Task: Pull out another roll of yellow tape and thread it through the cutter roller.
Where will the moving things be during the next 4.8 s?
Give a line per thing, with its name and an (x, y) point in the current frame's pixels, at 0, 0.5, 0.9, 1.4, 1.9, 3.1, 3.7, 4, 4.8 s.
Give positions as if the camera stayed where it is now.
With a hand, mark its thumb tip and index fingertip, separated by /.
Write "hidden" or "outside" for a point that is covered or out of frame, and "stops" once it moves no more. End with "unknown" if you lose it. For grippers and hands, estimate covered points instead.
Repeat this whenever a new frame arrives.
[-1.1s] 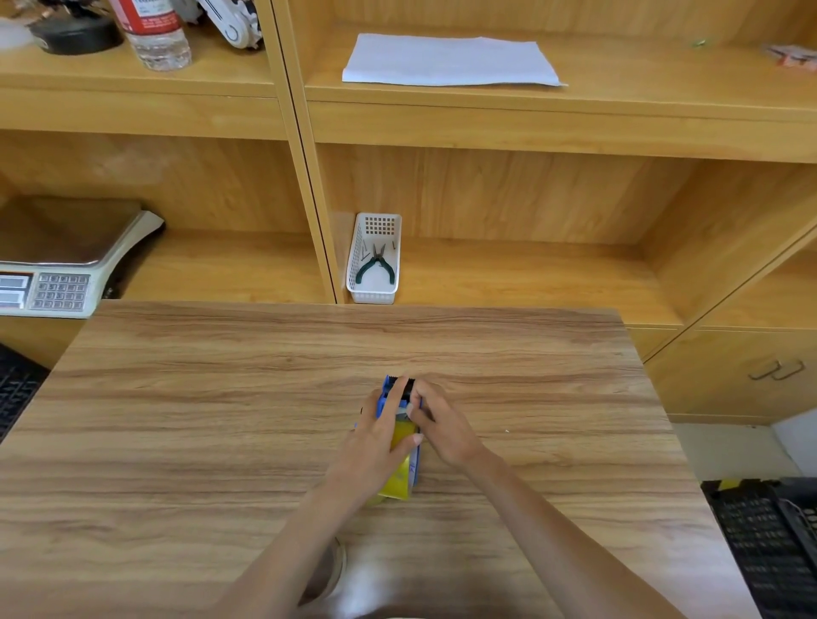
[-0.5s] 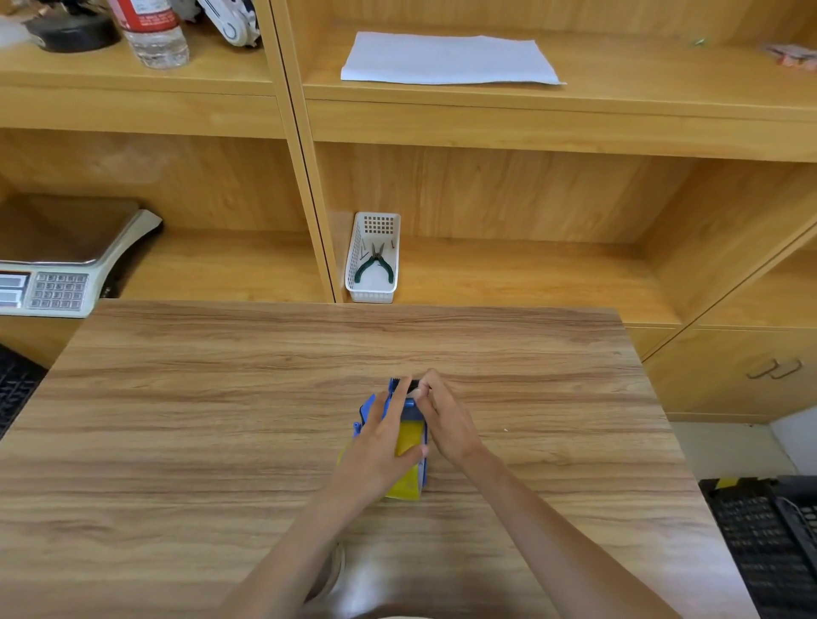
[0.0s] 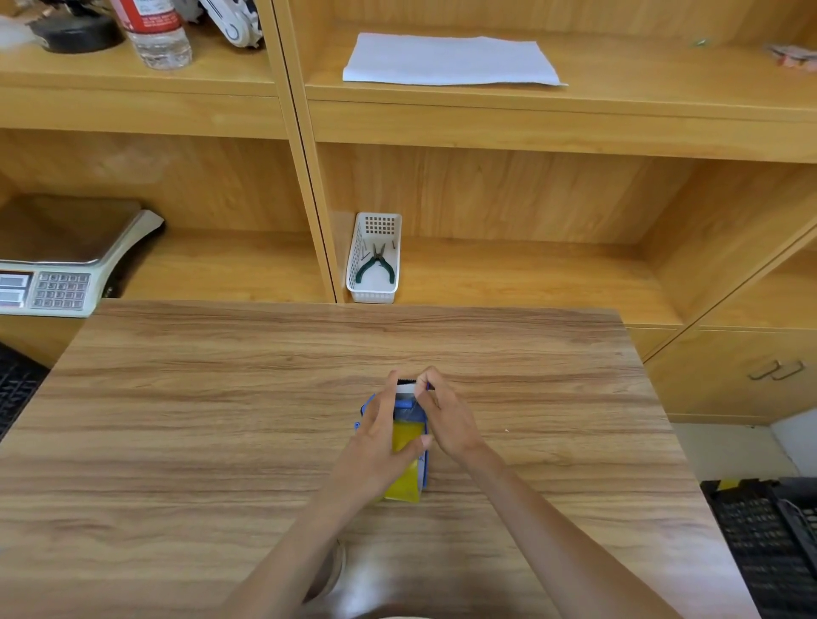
blue tape dispenser with yellow tape roll: (407, 440) (410, 439) (409, 438) (410, 442) (416, 440) (416, 437) (413, 435) (416, 436) (429, 430)
left hand: (430, 435)/(394, 364) (431, 454)/(410, 376) (428, 448)/(413, 381) (435, 449)/(412, 382) (434, 476)/(424, 389) (411, 471)/(427, 390) (404, 466)/(420, 387) (410, 466)/(422, 387) (433, 439)/(420, 366)
right hand: (421, 389)/(424, 399) (421, 380)/(424, 393) (420, 378)/(423, 391) (423, 378)/(423, 389) (437, 376)/(434, 387) (439, 389)/(445, 388) (442, 393)/(430, 391) (445, 392)/(437, 390) (433, 391)/(440, 383)

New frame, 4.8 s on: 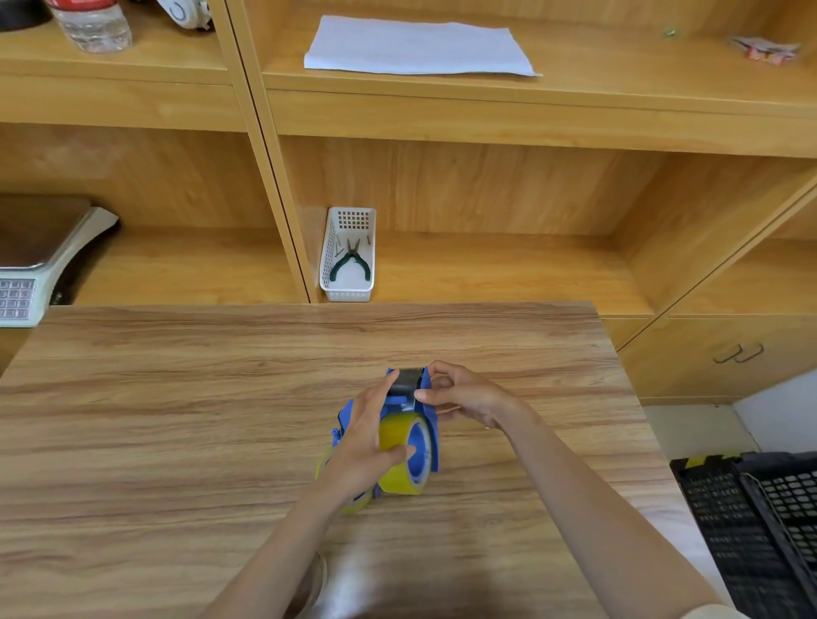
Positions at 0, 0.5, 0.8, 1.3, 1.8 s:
blue tape dispenser with yellow tape roll: (408, 437) (440, 442) (442, 468) (418, 459) (418, 459)
left hand: (413, 446)/(398, 371) (430, 452)/(418, 394) (416, 511)/(397, 423) (394, 529)/(377, 446) (388, 539)/(388, 462)
right hand: (412, 396)/(419, 387) (417, 394)/(437, 381) (419, 427)/(437, 407) (396, 416)/(427, 420) (413, 415)/(422, 414)

